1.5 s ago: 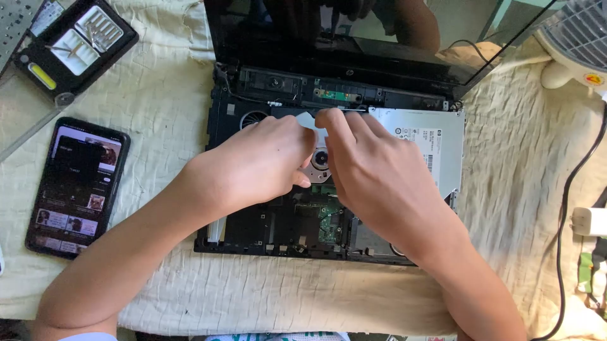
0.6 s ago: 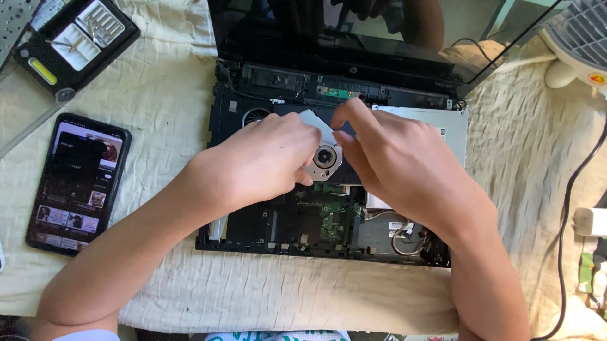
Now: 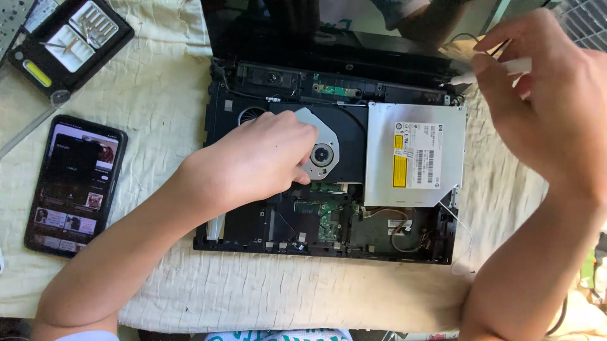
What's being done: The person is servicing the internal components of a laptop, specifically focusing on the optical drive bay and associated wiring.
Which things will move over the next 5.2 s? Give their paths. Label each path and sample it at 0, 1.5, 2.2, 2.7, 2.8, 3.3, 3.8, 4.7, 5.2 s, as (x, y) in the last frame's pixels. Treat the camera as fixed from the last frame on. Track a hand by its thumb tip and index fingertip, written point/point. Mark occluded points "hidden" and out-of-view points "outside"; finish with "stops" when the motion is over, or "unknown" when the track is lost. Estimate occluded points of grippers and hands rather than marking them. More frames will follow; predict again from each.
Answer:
left hand: (296, 173)/(274, 165) (302, 180)/(285, 175) (303, 180)/(283, 176) (301, 175)/(287, 171) (297, 170)/(288, 172) (305, 174)/(284, 167) (301, 177)/(280, 173) (298, 173)/(283, 167) (300, 174)/(287, 170)
right hand: (482, 56)/(490, 46) (327, 170)/(354, 182) (349, 172)/(345, 181) (301, 165)/(330, 171) (338, 164)/(327, 168) (318, 177)/(315, 167) (319, 181)/(326, 173) (353, 184)/(319, 168) (318, 174)/(345, 167)

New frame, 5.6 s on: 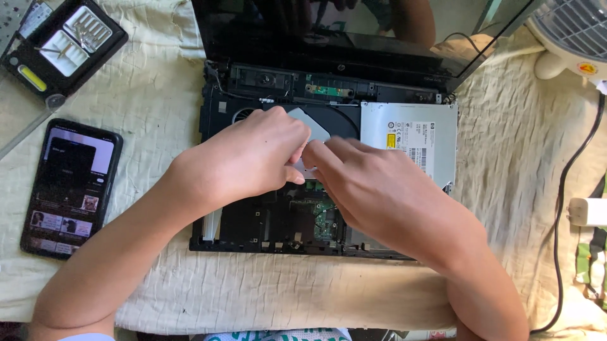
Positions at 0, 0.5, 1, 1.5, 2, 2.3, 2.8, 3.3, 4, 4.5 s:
left hand: (293, 176)/(280, 170) (297, 178)/(280, 169) (292, 169)/(285, 163) (298, 173)/(277, 153) (299, 176)/(275, 157) (300, 178)/(275, 158) (302, 178)/(276, 155) (301, 178)/(279, 151) stops
right hand: (326, 173)/(323, 172) (309, 173)/(337, 182) (345, 188)/(316, 177) (302, 180)/(325, 174) (329, 175)/(328, 178) (327, 179)/(334, 183) (327, 176)/(338, 180) (325, 176)/(336, 183) (316, 174)/(330, 180) (315, 175)/(329, 179)

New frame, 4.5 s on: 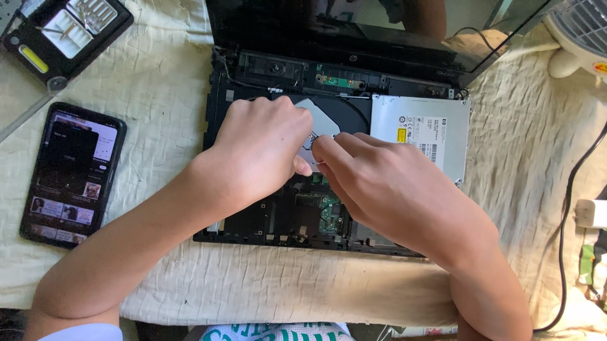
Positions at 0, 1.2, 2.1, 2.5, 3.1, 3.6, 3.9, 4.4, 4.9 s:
left hand: (306, 171)/(285, 143) (305, 171)/(285, 146) (305, 169)/(284, 146) (304, 167)/(283, 146) (299, 160)/(279, 149) (297, 162)/(279, 147) (299, 162)/(281, 149) (294, 159)/(278, 151) (299, 157)/(278, 151)
right hand: (323, 168)/(338, 172) (319, 167)/(338, 171) (333, 162)/(353, 176) (360, 166)/(382, 197) (353, 162)/(338, 163) (349, 173)/(327, 165) (347, 167)/(330, 165) (343, 164)/(330, 167) (347, 162)/(335, 170)

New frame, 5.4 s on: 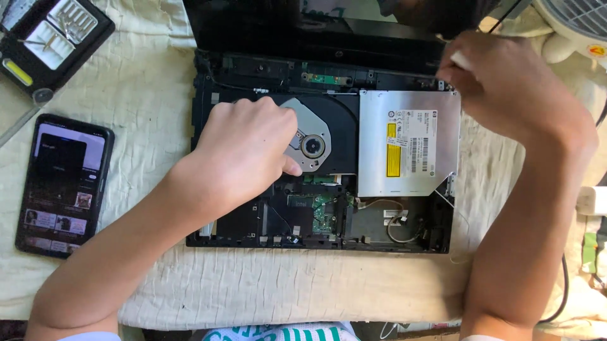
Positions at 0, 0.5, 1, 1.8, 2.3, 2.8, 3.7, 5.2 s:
white precision screwdriver: (461, 61) (451, 67) (454, 68) (469, 50) (518, 47) (556, 23) (574, 65) (271, 63)
silver optical drive with extended black tray: (359, 141) (359, 141) (360, 141) (361, 142) (360, 142) (356, 143) (341, 150) (340, 151)
left hand: (293, 168)/(261, 157) (294, 169)/(260, 156) (294, 169)/(263, 156) (286, 158)/(274, 149) (306, 156)/(259, 81) (292, 173)/(283, 123) (243, 168)/(273, 128) (276, 179)/(284, 144)
right hand: (464, 76)/(452, 80) (450, 78)/(446, 83) (447, 79)/(437, 76) (438, 50)/(462, 49) (488, 37)/(508, 58) (529, 5)/(526, 30) (572, 47)/(572, 51) (267, 61)/(268, 63)

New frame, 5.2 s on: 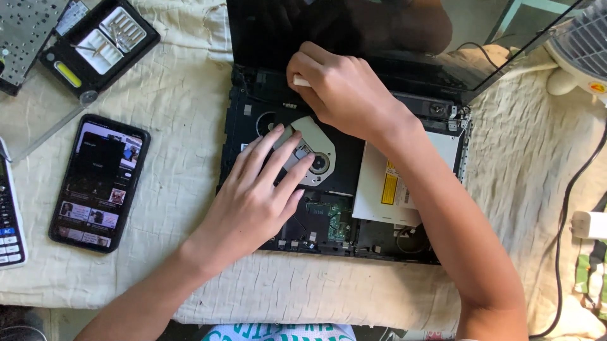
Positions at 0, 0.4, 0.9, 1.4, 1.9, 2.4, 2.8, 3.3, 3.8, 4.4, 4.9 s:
white precision screwdriver: (302, 81) (303, 76) (305, 70) (338, 84) (331, 83) (336, 87) (336, 84) (337, 87) (334, 99) (310, 131) (308, 130)
left hand: (299, 187)/(310, 156) (299, 188)/(309, 155) (300, 188)/(308, 153) (299, 185)/(308, 152) (298, 187)/(308, 151) (297, 184)/(306, 150) (296, 184)/(306, 151) (296, 181)/(306, 150) (283, 164)/(282, 146) (279, 158)/(272, 158) (258, 149)/(262, 155)
right hand: (297, 78)/(299, 81) (306, 75)/(301, 76) (298, 72)/(304, 68) (322, 98)/(323, 90) (329, 88)/(320, 86) (317, 79)/(329, 85) (317, 79)/(326, 82) (323, 76)/(328, 85) (329, 75)/(323, 98) (296, 122)/(298, 136) (302, 132)/(294, 132)

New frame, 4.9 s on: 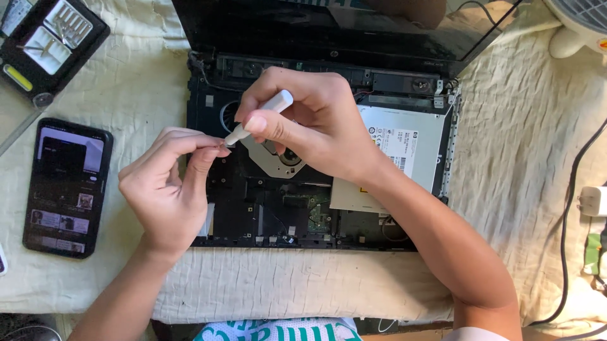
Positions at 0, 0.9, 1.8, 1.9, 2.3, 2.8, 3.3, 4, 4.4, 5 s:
white precision screwdriver: (257, 118) (252, 135) (511, 197) (510, 205) (484, 203) (481, 207) (478, 207) (474, 199) (464, 202) hidden
left hand: (212, 142)/(222, 148) (192, 141)/(201, 138) (333, 210)/(338, 184) (351, 220)/(363, 194) (400, 241)/(416, 205) (400, 247)/(417, 203) (394, 260)/(420, 198) (394, 261)/(420, 200) (391, 263)/(422, 199) (393, 257)/(422, 199)
right hand: (245, 121)/(245, 122) (230, 165)/(227, 132) (486, 209)/(492, 196) (478, 207)/(490, 200) (456, 201)/(469, 205) (455, 200)/(471, 207) (455, 201)/(472, 207) (449, 199)/(466, 200) (434, 209)/(473, 206) (450, 200)/(451, 184)

